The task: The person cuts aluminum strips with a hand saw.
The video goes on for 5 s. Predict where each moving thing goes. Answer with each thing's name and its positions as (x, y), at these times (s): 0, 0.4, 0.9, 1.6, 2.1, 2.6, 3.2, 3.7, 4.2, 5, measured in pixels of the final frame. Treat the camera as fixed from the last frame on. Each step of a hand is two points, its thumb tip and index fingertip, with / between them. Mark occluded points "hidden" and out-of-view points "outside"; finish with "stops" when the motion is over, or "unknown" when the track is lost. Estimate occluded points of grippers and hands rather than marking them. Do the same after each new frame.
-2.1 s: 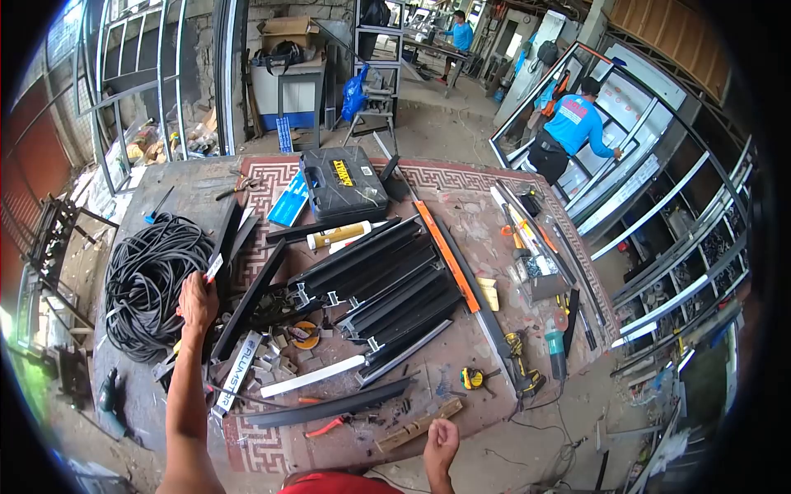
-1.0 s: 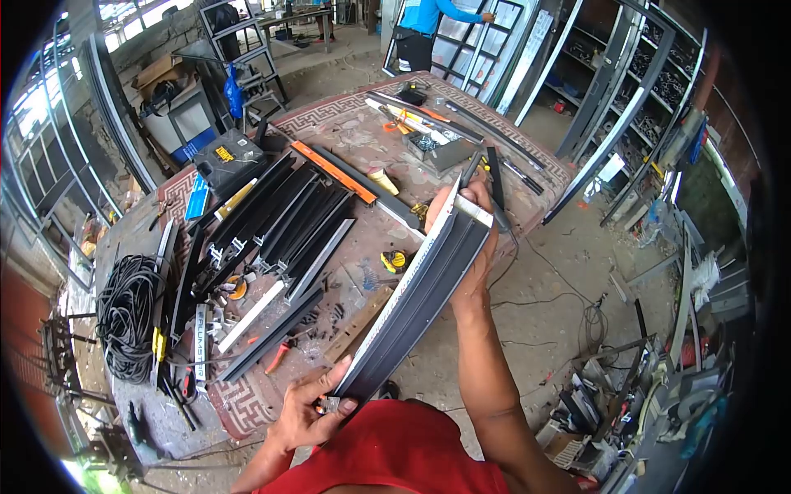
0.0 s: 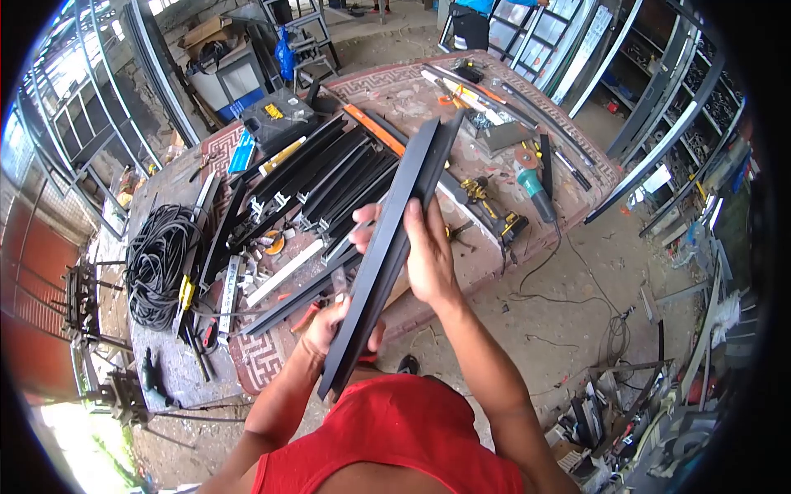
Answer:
orange and black utility knife: (339, 296) (330, 203) (363, 202) (354, 215) (343, 231) (355, 227) (343, 227) (388, 326) (350, 337) (376, 323)
black aluminum profile with mitered ends: (388, 247) (354, 236) (373, 241) (369, 241) (368, 253) (376, 253) (371, 256) (432, 271) (409, 337) (402, 338)
left hand: (344, 299)/(383, 312) (357, 201)/(359, 201) (382, 210)/(372, 215) (371, 216)/(364, 222) (366, 223)/(368, 229) (377, 220)/(378, 228) (369, 222)/(375, 231) (414, 311)/(408, 325) (352, 336)/(349, 341) (381, 324)/(374, 334)
right hand: (423, 198)/(393, 187) (380, 249)/(395, 257) (381, 293)/(391, 295) (393, 322)/(399, 320) (417, 300)/(404, 309) (411, 304)/(391, 316) (421, 306)/(424, 278) (409, 280)/(422, 240) (394, 333)/(404, 319) (400, 335)/(405, 324)

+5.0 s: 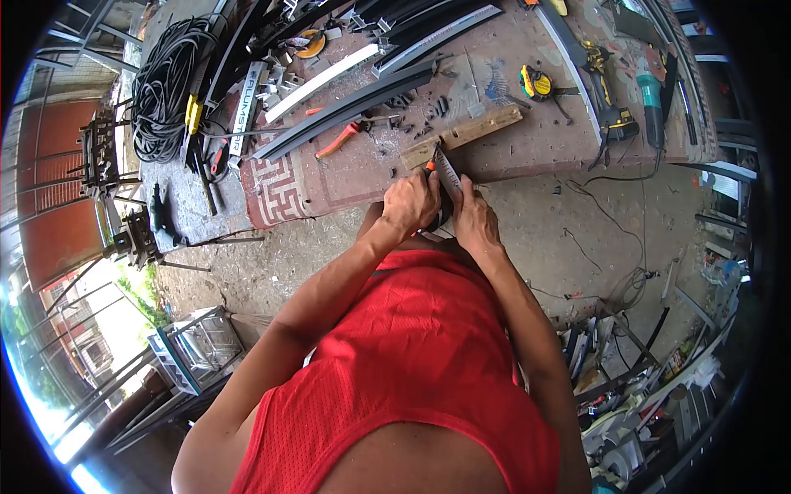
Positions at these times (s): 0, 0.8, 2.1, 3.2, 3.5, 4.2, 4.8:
orange and black utility knife: (429, 170) (400, 156) (402, 141) (407, 156) (389, 161) (394, 157) (201, 58)
black aluminum profile with mitered ends: (455, 198) (505, 181) (489, 193) (502, 208) (505, 210) (496, 188) (243, 25)
left hand: (435, 174)/(422, 182) (411, 163)/(397, 164) (437, 159)/(408, 148) (413, 162)/(398, 155) (394, 166)/(380, 160) (397, 190)/(385, 154) (209, 71)/(200, 61)
right hand: (454, 194)/(464, 180) (511, 177)/(522, 165) (471, 214)/(499, 195) (473, 192)/(498, 181) (474, 190)/(497, 181) (429, 206)/(450, 169) (391, 127)/(396, 108)

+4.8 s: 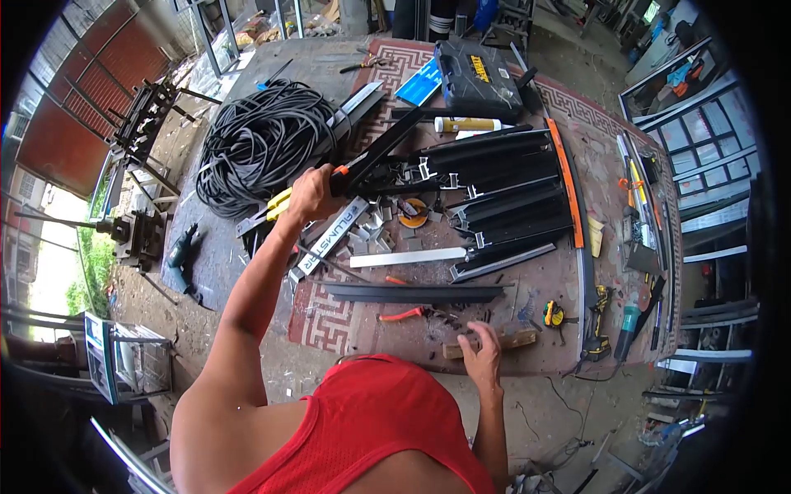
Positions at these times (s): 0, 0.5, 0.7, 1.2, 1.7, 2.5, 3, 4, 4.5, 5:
orange and black utility knife: (336, 175) (394, 101) (399, 101) (358, 56) (389, 317) (496, 396) (486, 401) (497, 388) (507, 398) (453, 359)
black aluminum profile with mitered ends: (371, 154) (380, 184) stops
black aluminum profile with mitered ends: (445, 114) (453, 110) (453, 112) (409, 76) (535, 265) (587, 367) (565, 385) (579, 372) (580, 375) (569, 372)
left hand: (338, 196)/(334, 177) (398, 106)/(394, 104) (406, 112)/(403, 106) (354, 59)/(352, 55) (399, 301)/(395, 293) (506, 400)/(534, 373) (498, 410)/(515, 390) (497, 380)/(537, 372) (513, 408)/(534, 382) (472, 368)/(472, 368)
right hand: (463, 338)/(473, 326) (471, 358)/(481, 352) (473, 371)/(482, 367) (473, 334)/(482, 326) (630, 260)/(590, 237) (621, 424)/(610, 358) (655, 386)/(646, 371) (638, 397)/(651, 385) (635, 386)/(632, 361) (651, 390)/(643, 364)

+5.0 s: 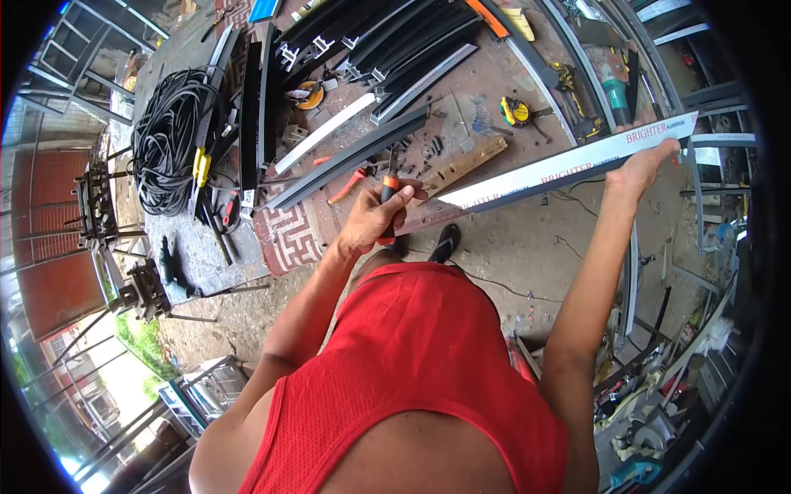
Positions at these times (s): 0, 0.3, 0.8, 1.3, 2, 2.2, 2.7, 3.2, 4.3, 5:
orange and black utility knife: (388, 195) (400, 199) (447, 210) (448, 202) (440, 220) (387, 64) outside (418, 105) (402, 198) (393, 202)
black aluminum profile with mitered ends: (569, 167) (564, 177) (583, 159) (579, 153) (624, 123) (578, 115) (512, 123) (489, 211) (500, 245) (501, 247)
left hand: (414, 193)/(421, 196) (430, 212)/(427, 215) (471, 235)/(458, 235) (481, 218)/(469, 228) (470, 230)/(463, 227) (460, 56)/(456, 54) outside (470, 125)/(465, 95) (409, 204)/(400, 198) (397, 204)/(388, 201)
right hand: (676, 146)/(647, 118) (675, 155)/(638, 117) (640, 112)/(629, 110) (637, 105)/(619, 105) (646, 122)/(620, 108) (579, 154)/(581, 110) (515, 203)/(541, 150) (508, 221)/(487, 213) (471, 224)/(492, 236) (471, 224)/(498, 238)

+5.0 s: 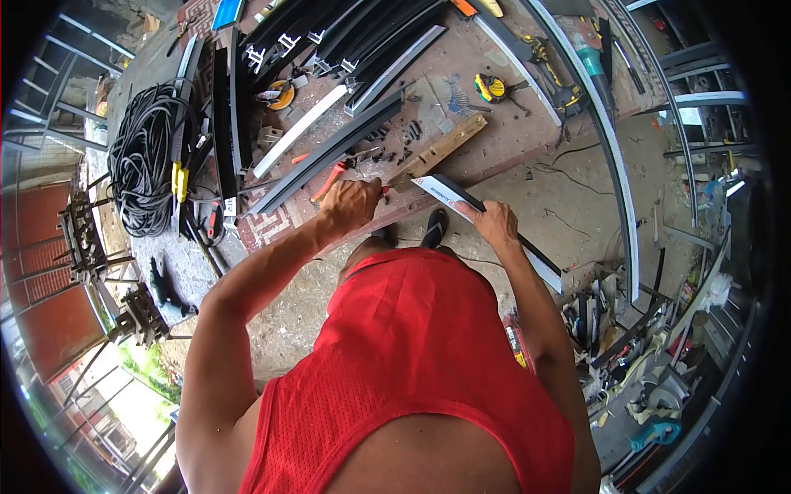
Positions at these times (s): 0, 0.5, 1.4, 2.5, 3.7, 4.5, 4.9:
orange and black utility knife: (377, 191) (360, 151) (406, 179) (415, 195) (392, 214) (223, 160) (214, 149)
black aluminum profile with mitered ends: (492, 225) (596, 188) (465, 204) (438, 210) (457, 204) (247, 78) (223, 82)
left hand: (381, 193)/(371, 192) (386, 150)/(366, 164) (437, 172)/(427, 193) (424, 198)/(411, 207) (409, 225)/(396, 228) (246, 164)/(228, 170) (221, 145)/(207, 147)
right hand: (459, 205)/(487, 216) (647, 183)/(613, 169) (456, 196)/(460, 192) (444, 208)/(445, 206) (461, 203)/(463, 203) (428, 136)/(429, 136) (377, 100)/(384, 124)

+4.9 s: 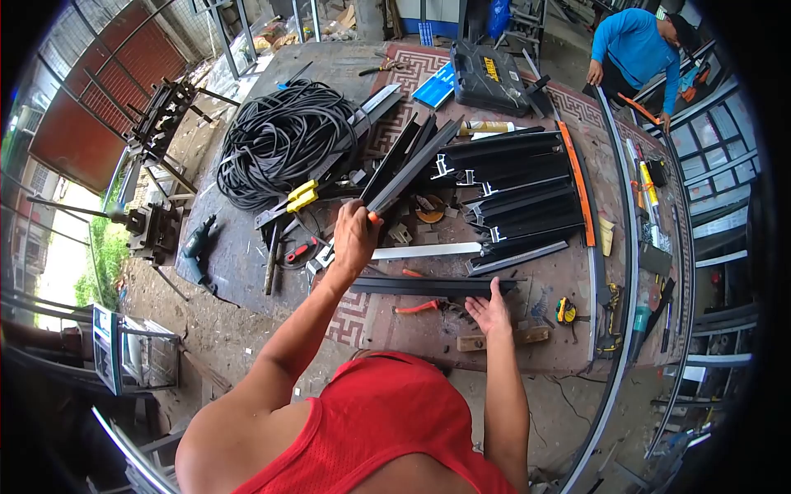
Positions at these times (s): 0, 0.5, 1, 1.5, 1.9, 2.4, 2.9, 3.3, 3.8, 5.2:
orange and black utility knife: (372, 219) (445, 299) (473, 367) (481, 391) (483, 394) (456, 376) (456, 374) (459, 373) (548, 362) (470, 340)
black aluminum profile with mitered ends: (412, 168) (395, 194) stops
dark gray aluminum profile with mitered ends: (426, 287) (495, 318) (519, 362) (556, 366) (536, 380) (569, 386) (564, 378) (563, 381) (601, 402) (599, 398)
left hand: (379, 220)/(368, 212) (453, 327)/(440, 316) (480, 392)/(468, 379) (492, 402)/(492, 384) (487, 412)/(485, 407) (477, 384)/(465, 378) (484, 380)/(465, 378) (481, 381)/(466, 381) (568, 377)/(556, 366) (486, 344)/(473, 348)
right hand: (496, 276)/(481, 290) (580, 317)/(566, 290) (589, 340)/(574, 314) (575, 362)/(593, 351) (578, 375)/(576, 361) (644, 353)/(632, 343) (635, 352)/(619, 349) (630, 359)/(618, 353) (623, 388)/(615, 372) (622, 366)/(615, 358)

